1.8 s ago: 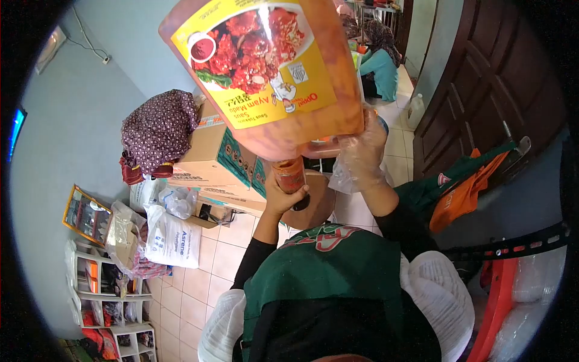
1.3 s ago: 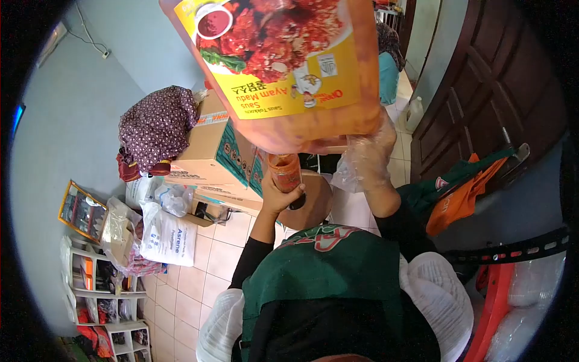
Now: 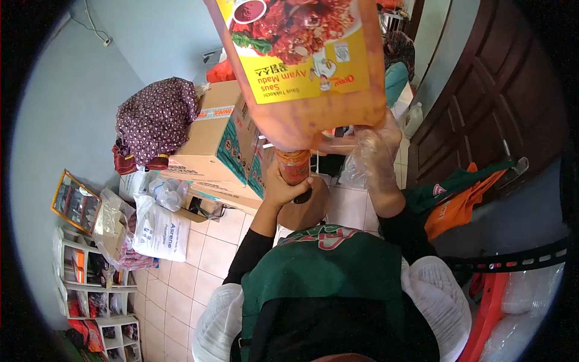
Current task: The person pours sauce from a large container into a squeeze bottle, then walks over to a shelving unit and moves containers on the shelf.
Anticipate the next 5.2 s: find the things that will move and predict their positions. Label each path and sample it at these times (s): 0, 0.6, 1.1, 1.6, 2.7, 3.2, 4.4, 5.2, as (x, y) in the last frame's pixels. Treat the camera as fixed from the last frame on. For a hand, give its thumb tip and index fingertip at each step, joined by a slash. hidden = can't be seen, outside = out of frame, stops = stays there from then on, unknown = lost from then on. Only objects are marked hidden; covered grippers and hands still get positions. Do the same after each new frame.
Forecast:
large sauce jug with yellow label: (303, 54) (308, 52) (313, 46) (318, 36) (321, 24) (330, 20) (319, 36) (316, 48)
clear squeeze bottle with red print: (296, 173) (294, 170) (292, 166) (294, 165) (298, 161) (303, 158) (306, 166) (301, 166)
right hand: (356, 122)/(365, 102) (353, 113)/(361, 99) (353, 111)/(358, 97) (351, 94)/(346, 84) (355, 85)/(355, 74) (365, 85)/(367, 72) (371, 97)/(370, 84) (358, 105)/(364, 92)

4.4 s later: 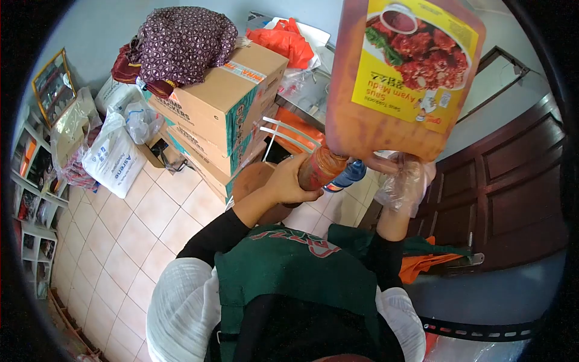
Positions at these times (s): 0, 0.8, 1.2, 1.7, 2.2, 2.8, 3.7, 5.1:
large sauce jug with yellow label: (403, 77) (396, 85) (422, 81) (408, 90) (402, 88) (433, 93) (415, 99) (447, 107)
left hand: (318, 192)/(315, 160) (321, 189)/(319, 156) (319, 189)/(317, 156) (318, 191)/(317, 157) (317, 192)/(319, 158) (320, 190)/(321, 154) (318, 191)/(320, 157) (327, 194)/(328, 162)
right hand: (410, 152)/(414, 140) (401, 153)/(407, 145) (427, 153)/(434, 141) (412, 156)/(419, 147) (410, 157)/(416, 146) (426, 160)/(429, 152) (415, 168)/(422, 157) (423, 178)/(434, 167)

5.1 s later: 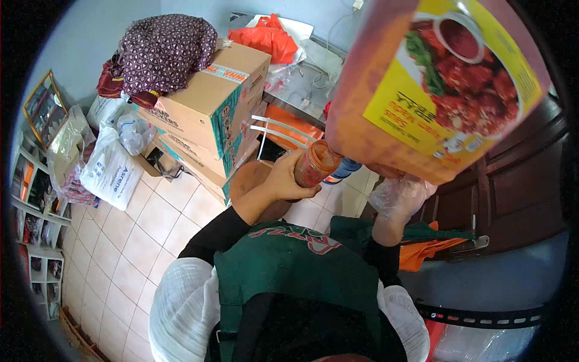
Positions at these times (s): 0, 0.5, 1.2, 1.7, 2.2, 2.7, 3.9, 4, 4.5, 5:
large sauce jug with yellow label: (434, 86) (442, 83) (419, 76) (414, 76) (410, 78) (418, 84) (405, 77) (415, 74) (432, 85) (410, 90)
right hand: (415, 163)/(426, 150) (427, 153)/(436, 144) (407, 152)/(415, 143) (404, 152)/(411, 143) (409, 153)/(416, 141) (413, 156)/(422, 146) (402, 155)/(408, 145) (404, 147)/(412, 139) (412, 155)/(423, 144) (411, 167)/(419, 155)

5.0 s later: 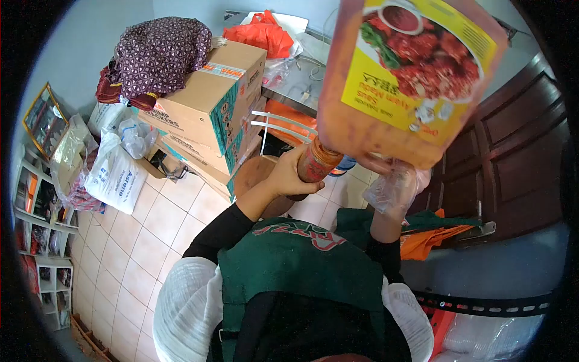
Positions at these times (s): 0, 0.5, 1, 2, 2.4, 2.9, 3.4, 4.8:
large sauce jug with yellow label: (405, 74) (401, 76) (382, 73) (388, 86) (380, 123) (382, 143) (394, 139) (372, 204)
clear squeeze bottle with red print: (315, 166) (316, 168) (314, 163) (317, 161) (319, 163) (323, 168) (321, 160) (372, 82)
left hand: (322, 184)/(320, 150) (323, 186)/(322, 152) (324, 178)/(321, 149) (327, 177)/(325, 149) (331, 180)/(328, 148) (332, 185)/(329, 159) (332, 178)/(328, 151) (385, 96)/(379, 78)
right hand: (412, 152)/(419, 140) (412, 141)/(419, 135) (407, 135)/(413, 129) (404, 139)/(403, 134) (396, 144)/(391, 143) (401, 157)/(396, 155) (409, 161)/(404, 158) (398, 200)/(393, 197)

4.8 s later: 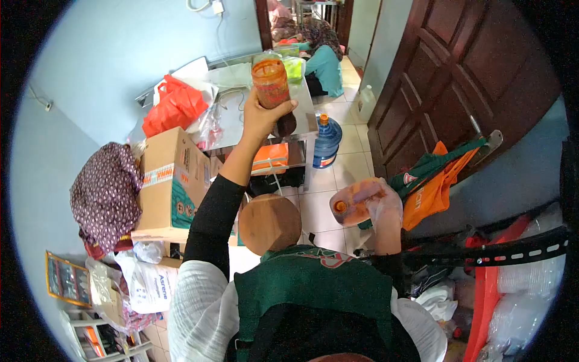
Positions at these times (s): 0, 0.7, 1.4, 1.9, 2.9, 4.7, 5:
large sauce jug with yellow label: (360, 201) (367, 180) (367, 155) (363, 158) (316, 191) (357, 304) (324, 302)
clear squeeze bottle with red print: (274, 96) (295, 88) (292, 96) stops
left hand: (294, 103)/(278, 86) (309, 90)/(293, 80) (302, 98)/(276, 86) (308, 115)/(299, 100) (333, 204)/(332, 184) (343, 293)/(340, 287) (312, 292)/(297, 272)
right hand: (384, 180)/(377, 180) (382, 166)/(376, 166) (383, 139)/(376, 143) (377, 143)/(373, 145) (338, 195)/(340, 181) (350, 356)/(351, 355) (343, 360)/(344, 361)

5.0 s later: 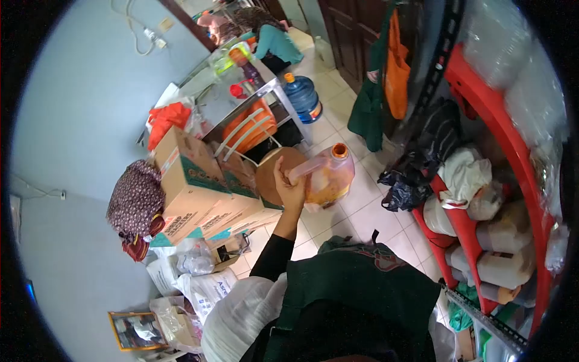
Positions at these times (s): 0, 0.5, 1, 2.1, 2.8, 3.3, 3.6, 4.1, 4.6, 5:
large sauce jug with yellow label: (324, 178) (310, 182) (380, 254) (425, 279) (443, 281) (442, 285) (442, 285) (452, 289) (446, 272) (449, 270)
small orange jug cap: hidden hidden hidden hidden hidden (468, 287) (472, 283) (487, 281) (479, 231) (462, 231)
left hand: (306, 172)/(282, 157) (289, 172)/(269, 155) (364, 246)/(355, 244) (411, 276)/(407, 276) (433, 278)/(432, 276) (435, 283)/(437, 280) (437, 278)/(435, 274) (451, 283)/(448, 279) (437, 256)/(441, 240) (435, 271)/(441, 238)
right hand: (413, 282)/(414, 283) (414, 289)/(415, 293) (472, 313)/(474, 313) (491, 292)/(493, 288) (478, 297)/(486, 290) (464, 293)/(473, 281) (466, 295)/(478, 283) (476, 293)/(493, 281) (507, 289)/(519, 274) (495, 314)/(492, 315)

